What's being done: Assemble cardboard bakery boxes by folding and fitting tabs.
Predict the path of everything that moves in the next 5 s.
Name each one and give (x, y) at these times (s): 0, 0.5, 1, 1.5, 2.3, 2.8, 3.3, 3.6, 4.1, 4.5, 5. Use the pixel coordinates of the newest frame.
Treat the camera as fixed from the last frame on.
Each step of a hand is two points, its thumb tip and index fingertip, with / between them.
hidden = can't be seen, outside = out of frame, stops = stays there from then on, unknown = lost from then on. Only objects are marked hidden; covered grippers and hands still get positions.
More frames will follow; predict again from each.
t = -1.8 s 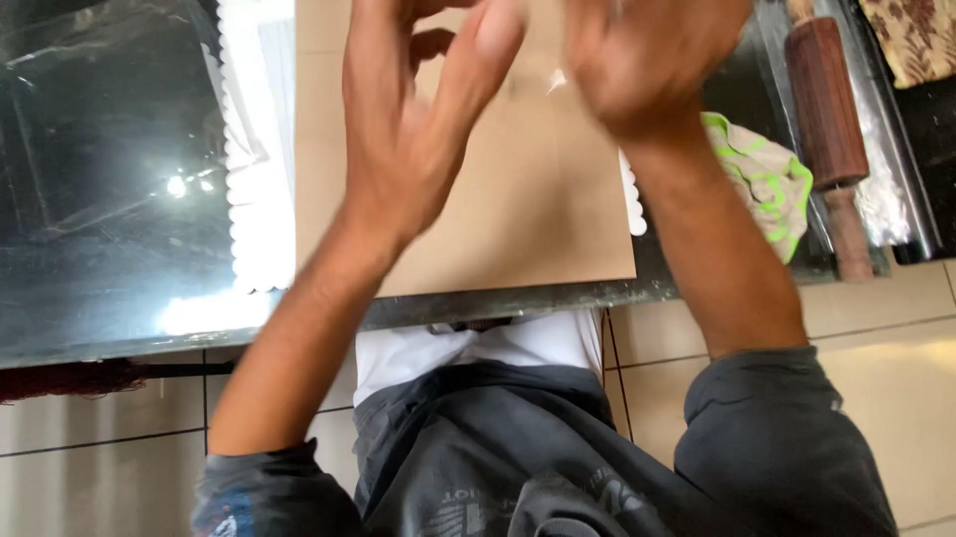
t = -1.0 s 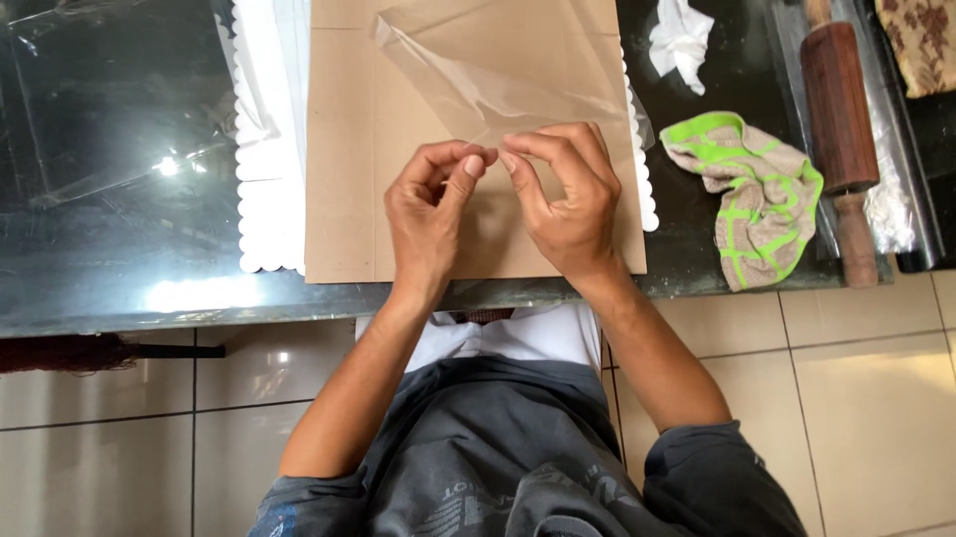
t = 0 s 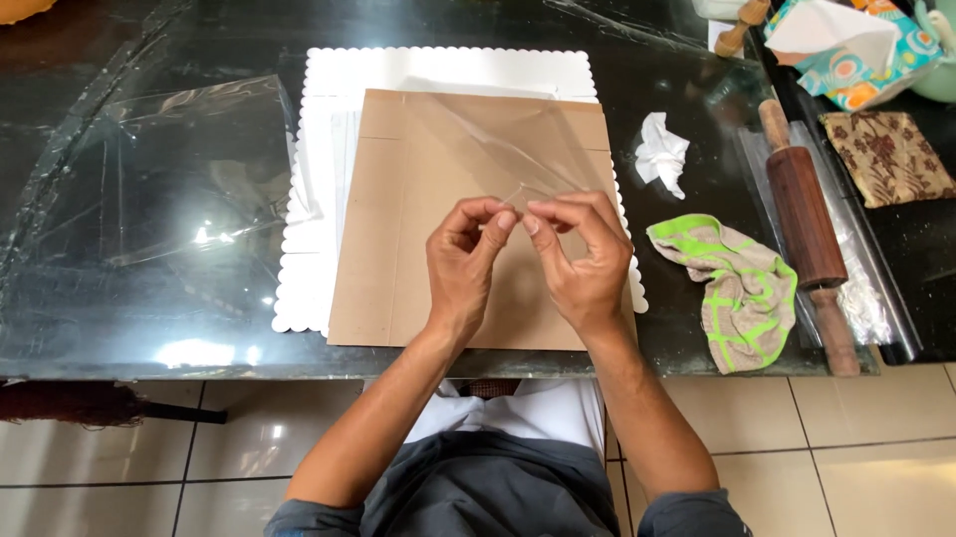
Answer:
clear plastic box lid: (515, 149) (505, 143) (515, 132) (478, 148) (440, 160) (430, 159) (428, 158) (426, 152) (421, 143) (424, 138) (438, 137)
left hand: (509, 218)/(508, 214) (513, 205)/(510, 200) (505, 205)/(503, 201) (530, 184)/(520, 162) (532, 179)/(529, 177) (529, 178)/(528, 171) (527, 180)/(527, 177) (516, 171)/(517, 168) (514, 172)/(521, 175) (508, 168)/(512, 171) (512, 198)/(501, 198)
right hand: (529, 218)/(538, 205) (538, 201)/(543, 193) (537, 195)/(544, 187) (550, 177)/(551, 165) (552, 180)/(558, 176) (551, 174)/(554, 164) (545, 178)/(548, 168) (544, 173)/(545, 161) (540, 178)/(539, 183) (539, 176)/(541, 175) (538, 162)/(544, 162)

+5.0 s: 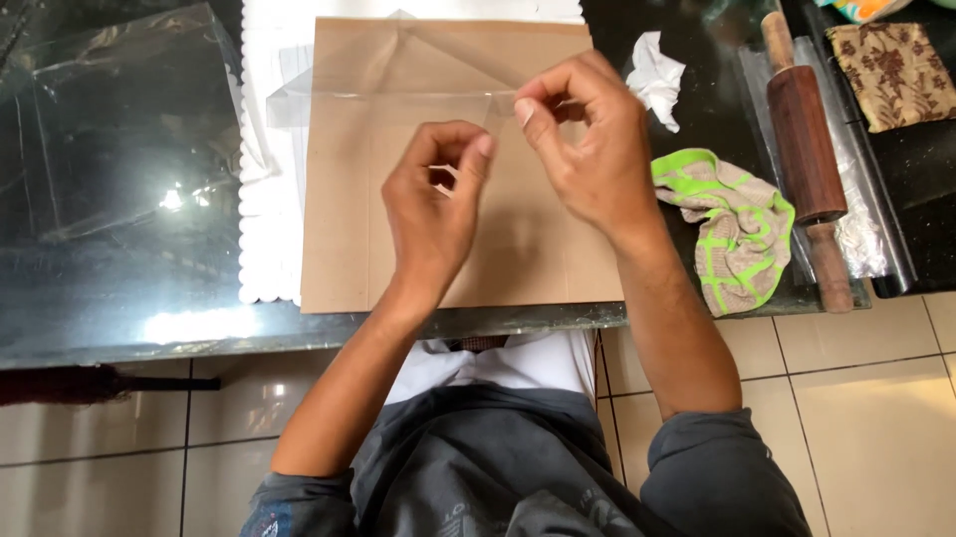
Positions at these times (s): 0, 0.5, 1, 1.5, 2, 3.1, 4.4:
clear plastic box lid: (400, 78) (419, 53) (404, 61) (401, 74) (406, 71) (411, 74) (453, 76)
left hand: (493, 149)/(480, 149) (477, 136)/(475, 135) (477, 142)/(475, 141) (473, 147)/(471, 146) (472, 155)/(469, 155) (462, 163)/(461, 161) (478, 159)/(482, 158)
right hand: (522, 104)/(529, 103) (503, 121)/(506, 119) (495, 128)/(498, 127) (496, 133)/(500, 130) (490, 144)/(493, 145) (483, 157)/(488, 155) (495, 163)/(501, 155)

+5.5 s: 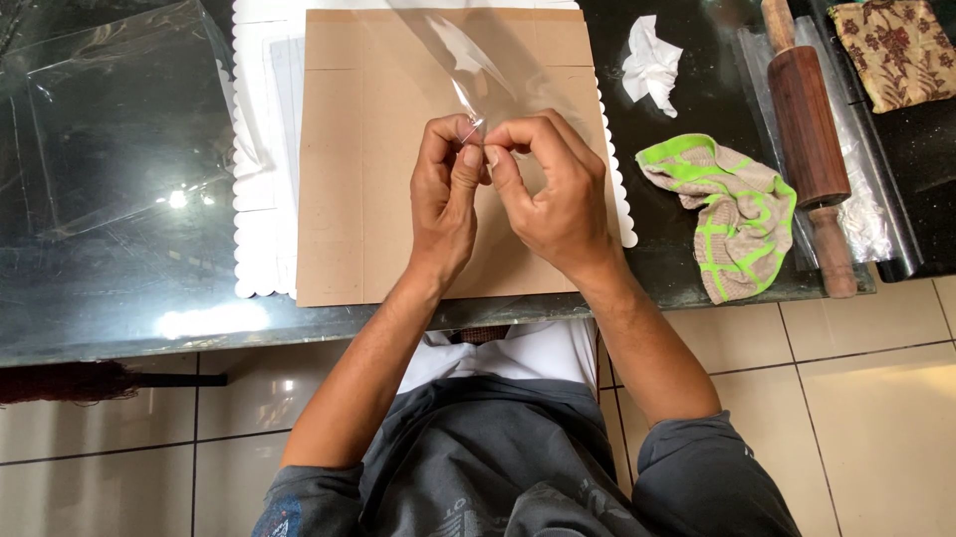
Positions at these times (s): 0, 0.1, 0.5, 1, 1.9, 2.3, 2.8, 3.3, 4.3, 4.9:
clear plastic box lid: (493, 63) (495, 66) (510, 71) (535, 81) (523, 64) (525, 75) (562, 53) (540, 57) (554, 65) (497, 90)
left hand: (475, 145)/(478, 141) (471, 146)/(476, 142) (477, 150)/(484, 150) (474, 145)/(484, 143) (506, 158)/(493, 108) (486, 118)/(450, 74) (507, 11)/outside (511, 29)/(501, 3) (534, 70)/(536, 25) (411, 62)/(416, 30)
right hand: (490, 150)/(498, 143) (486, 154)/(494, 145) (491, 160)/(498, 150) (492, 161)/(499, 154) (505, 141)/(512, 99) (558, 91)/(562, 81) (586, 20)/(603, 4) (561, 38)/(568, 28) (597, 27)/(594, 31) (579, 38)/(588, 14)

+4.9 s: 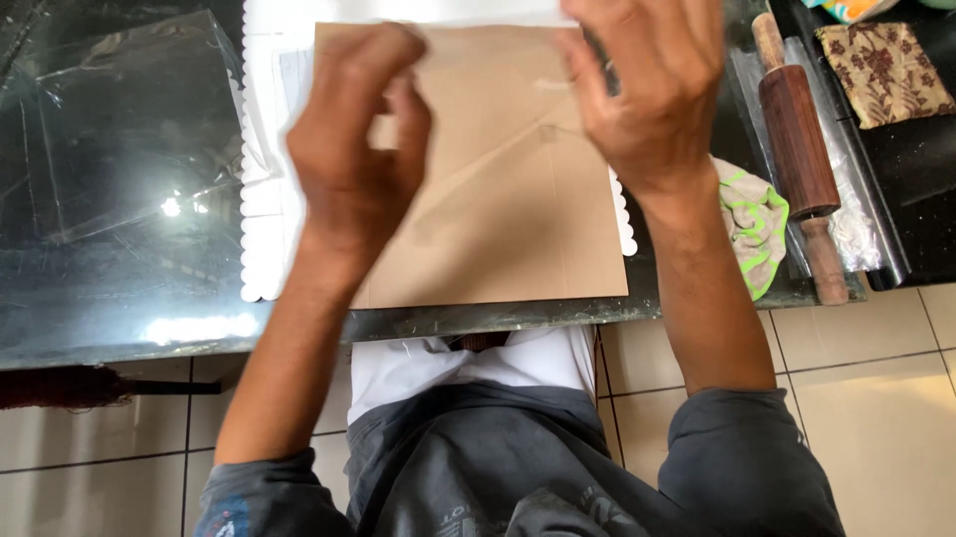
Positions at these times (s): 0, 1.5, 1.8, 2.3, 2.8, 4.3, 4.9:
clear plastic box lid: (493, 97) (418, 136) (406, 148) (403, 137) (404, 124) (412, 131) (407, 137)
left hand: (408, 70)/(414, 39) (546, 161)/(547, 133) (509, 215)/(519, 200) (498, 216)/(487, 213) (476, 196)/(462, 204) (486, 196)/(481, 208) (484, 199)/(484, 207)
right hand: (572, 47)/(580, 23) (593, 123)/(551, 114) (528, 172)/(527, 186) (514, 214)/(496, 188) (496, 199)/(507, 190) (504, 201)/(510, 211) (508, 201)/(514, 209)

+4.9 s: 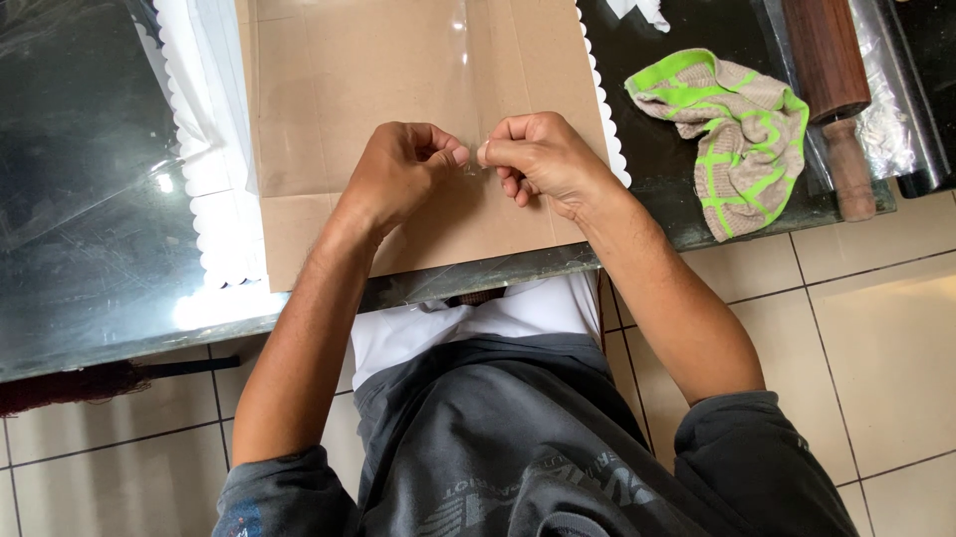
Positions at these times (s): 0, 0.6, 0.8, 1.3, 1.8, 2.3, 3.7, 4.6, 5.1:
clear plastic box lid: (363, 90) (353, 81) (353, 79) (350, 79) (347, 79) (351, 80) (391, 68) stops
left hand: (458, 153)/(460, 163) (447, 146)/(445, 153) (448, 145)/(435, 156) (440, 149)/(437, 157) (432, 140)/(430, 154) (439, 139)/(436, 155) (476, 150)/(477, 151) (489, 151)/(486, 160) (482, 142)/(467, 133)
right hand: (484, 154)/(491, 162) (463, 149)/(458, 129) (456, 154)/(457, 151) (462, 145)/(464, 133) (464, 142)/(476, 159) (464, 141)/(473, 157) (501, 141)/(503, 151) (501, 146)/(503, 158) (525, 125)/(516, 141)

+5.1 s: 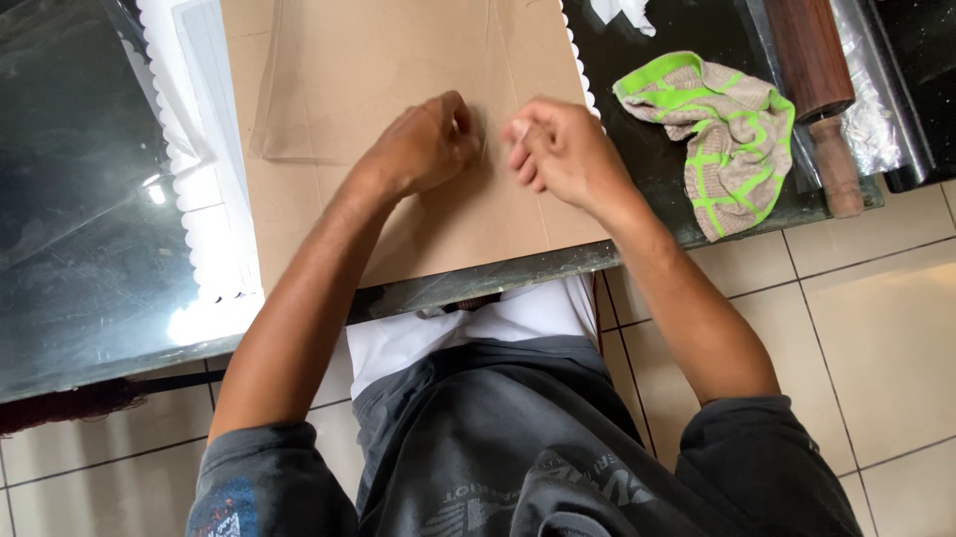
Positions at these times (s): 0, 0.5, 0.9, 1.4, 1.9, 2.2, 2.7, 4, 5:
clear plastic box lid: (379, 67) (378, 63) (389, 65) (386, 79) (384, 59) (370, 68) (379, 92) (451, 31) (452, 16)
left hand: (474, 144)/(459, 135) (482, 180)/(471, 167) (411, 174)/(392, 143) (423, 160)/(414, 161) (395, 210)/(394, 159) (399, 186)/(396, 149) (451, 161)/(441, 93) (423, 4)/outside (447, 33)/(434, 20)
right hand: (515, 126)/(508, 142) (496, 146)/(490, 136) (488, 173)/(477, 133) (455, 163)/(465, 158) (451, 161)/(426, 133) (457, 131)/(447, 129) (543, 69)/(543, 33) (477, 11)/outside (462, 18)/(467, 7)

